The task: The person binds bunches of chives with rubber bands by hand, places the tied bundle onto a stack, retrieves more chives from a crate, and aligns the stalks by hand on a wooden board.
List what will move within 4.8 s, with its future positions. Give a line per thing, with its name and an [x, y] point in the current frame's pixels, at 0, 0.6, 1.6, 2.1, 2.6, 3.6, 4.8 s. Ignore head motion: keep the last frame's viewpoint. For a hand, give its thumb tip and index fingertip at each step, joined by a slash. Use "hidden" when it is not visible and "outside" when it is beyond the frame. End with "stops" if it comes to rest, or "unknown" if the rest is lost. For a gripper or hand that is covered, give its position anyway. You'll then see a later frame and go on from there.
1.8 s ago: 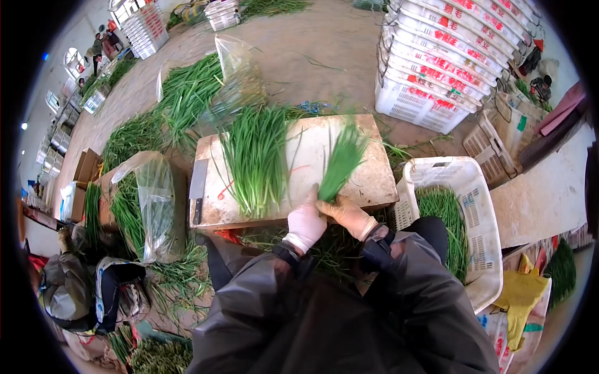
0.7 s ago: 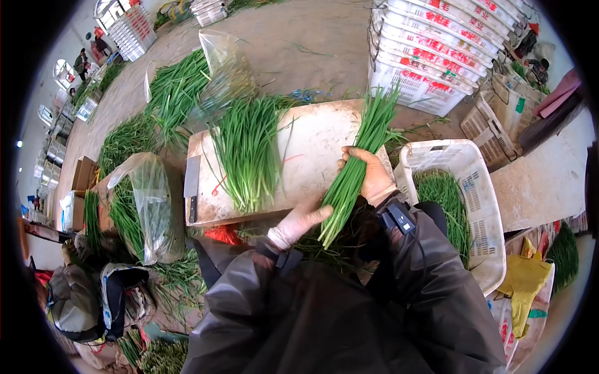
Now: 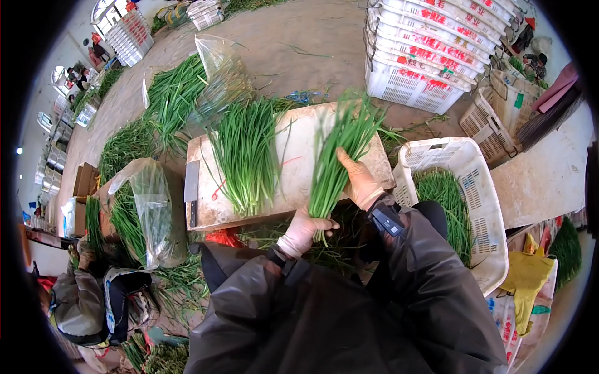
small bunch of green chives: [337, 168] [333, 166] [321, 144] [302, 140] [281, 140] hidden hidden
left hand: [332, 225]/[330, 210] [322, 225]/[312, 201] [248, 168]/[211, 167] [255, 172]/[218, 160] [240, 177]/[218, 169] [241, 173]/[227, 166] [249, 187]/[242, 182]
right hand: [339, 149]/[331, 155] [310, 196]/[310, 193] [308, 158]/[310, 154] [292, 154]/[293, 151] [270, 154]/[272, 150] [252, 168]/[269, 166] [261, 170]/[271, 161]

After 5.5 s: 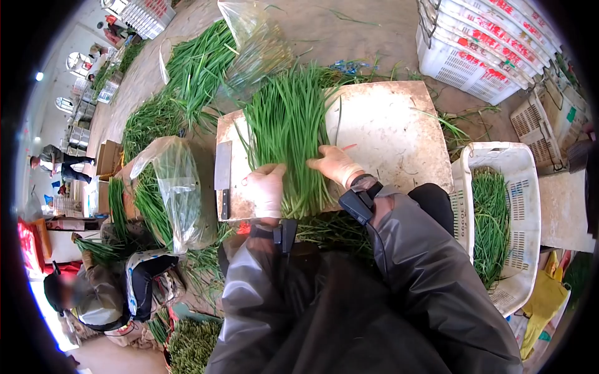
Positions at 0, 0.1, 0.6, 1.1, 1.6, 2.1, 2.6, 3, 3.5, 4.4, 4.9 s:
left hand: [282, 164]/[277, 164] [286, 163]/[281, 164] [261, 163]/[254, 167] [320, 181]/[269, 156] [311, 175]/[268, 161] [292, 188]/[280, 186] [303, 202]/[301, 209] [306, 196]/[299, 203] [283, 189]/[279, 193] [250, 169]/[252, 176] [295, 184]/[288, 179]
right hand: [308, 162]/[322, 149] [308, 162]/[321, 149] [306, 162]/[320, 150] [303, 162]/[314, 153] [332, 152]/[337, 155] [318, 166]/[322, 164] [316, 163]/[324, 162] [304, 172]/[326, 166] [302, 182]/[322, 170] stops

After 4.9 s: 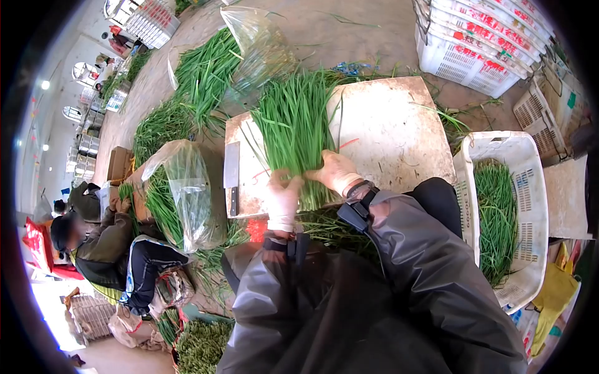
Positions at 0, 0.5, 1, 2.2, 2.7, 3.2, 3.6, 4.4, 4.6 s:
large bunch of green chives: [297, 140] [297, 140] [297, 139] [302, 135] [303, 136] [295, 140] [294, 137] [317, 140] [328, 140]
thin red tie band: [348, 143] [348, 143] [348, 143] [348, 143] [342, 146] [338, 150] [338, 150] [335, 171] [330, 178]
left hand: [298, 177]/[292, 173] [300, 179]/[294, 172] [290, 165]/[260, 160] [320, 162]/[281, 157] [318, 169]/[274, 157] [310, 172]/[274, 157] [311, 179]/[268, 159] [327, 184]/[288, 157] [336, 189]/[299, 161]
right hand: [308, 175]/[324, 164] [307, 175]/[325, 164] [308, 175]/[324, 164] [320, 168]/[317, 166] [347, 151]/[346, 151] [311, 174]/[302, 164] [319, 178]/[309, 172] [341, 172]/[339, 170] [334, 181]/[332, 178]

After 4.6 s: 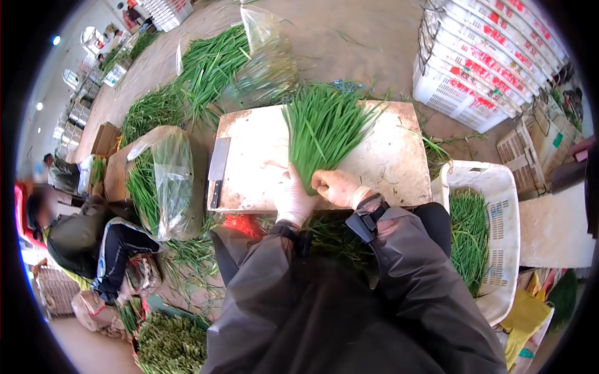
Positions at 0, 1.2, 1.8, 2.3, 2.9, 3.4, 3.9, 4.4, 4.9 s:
large bunch of green chives: [318, 148] [302, 145] [298, 152] [298, 148] [298, 148] [302, 148] stops
thin red tie band: [315, 182] [290, 170] [289, 165] [293, 164] [290, 162] [296, 166] [294, 164] [291, 164] [295, 170]
left hand: [318, 195]/[288, 163] [315, 190]/[283, 167] [291, 175]/[268, 160] [257, 168]/[255, 161] [281, 171]/[279, 170] [295, 177]/[294, 174] [296, 167]/[291, 161] [294, 167]/[288, 157] [295, 174]/[292, 160]
right hand: [318, 186]/[316, 183] [296, 174]/[301, 171] [297, 171]/[300, 168] [298, 171]/[301, 169] [297, 169]/[300, 166] [304, 172]/[304, 169] stops

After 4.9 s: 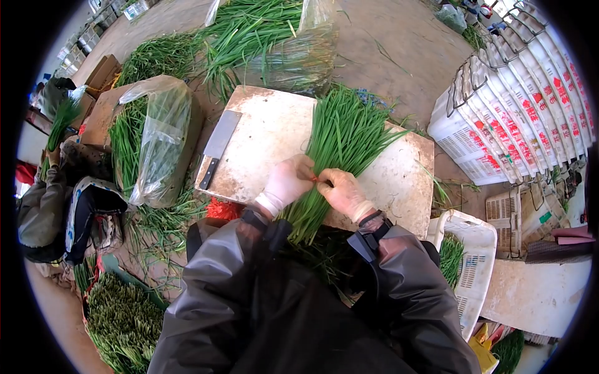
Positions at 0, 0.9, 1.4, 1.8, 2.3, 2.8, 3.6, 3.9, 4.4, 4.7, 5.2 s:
large bunch of green chives: [331, 159] [336, 156] [335, 158] [336, 161] [343, 166] [343, 163] [337, 172] [340, 181] [343, 183] [360, 139] [367, 132]
thin red tie band: [314, 180] [337, 182] [326, 181] [328, 181] [344, 188] [352, 189] [335, 184] [338, 190] [355, 200] [374, 192] [368, 197]
left hand: [312, 182]/[313, 166] [336, 183]/[332, 182] [324, 188]/[327, 168] [318, 189]/[323, 159] [332, 185]/[338, 177] [340, 186]/[342, 182] [307, 172]/[307, 177] [322, 178]/[330, 188] [345, 196]/[346, 187] [363, 198]/[359, 160] [364, 199]/[360, 167]
right hand: [319, 185]/[321, 182] [330, 185]/[330, 178] [332, 177]/[330, 180] [345, 177]/[342, 180] [359, 184]/[355, 187] [372, 183]/[370, 184] [344, 200]/[342, 195] [349, 191]/[339, 191] [342, 211]/[340, 192] [350, 204]/[362, 159] [352, 201]/[357, 172]

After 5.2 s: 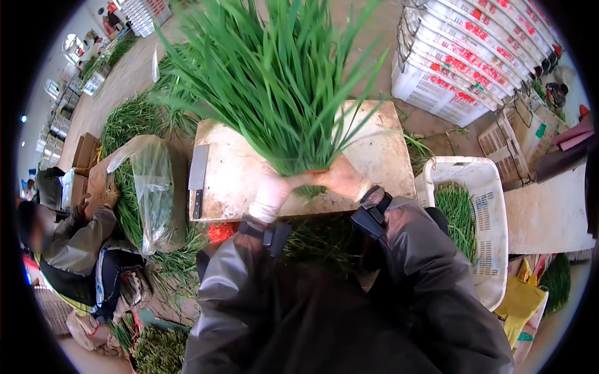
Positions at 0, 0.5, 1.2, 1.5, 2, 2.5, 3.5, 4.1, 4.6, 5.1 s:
large bunch of green chives: [292, 117] [285, 117] [285, 170] [288, 170] [296, 142] [286, 189] [285, 193] [288, 185] stops
thin red tie band: [319, 172] [321, 173] [299, 171] [301, 176] [292, 141] [308, 202] [312, 218] [317, 223] [334, 225] [325, 228]
left hand: [313, 175]/[300, 149] [309, 177]/[299, 155] [287, 175]/[293, 171] [288, 179]/[295, 174] [302, 187]/[297, 182] [304, 193]/[312, 167] [315, 213]/[314, 178] [313, 198]/[316, 162] [327, 205]/[322, 168] [328, 207]/[324, 168]
right hand: [302, 181]/[302, 155] [302, 182]/[302, 152] [305, 168]/[312, 162] [307, 162]/[309, 164] [297, 151]/[305, 156] [300, 231]/[308, 229] [343, 214]/[340, 175] [341, 186]/[346, 169] [359, 153]/[365, 137] [356, 173]/[356, 172]

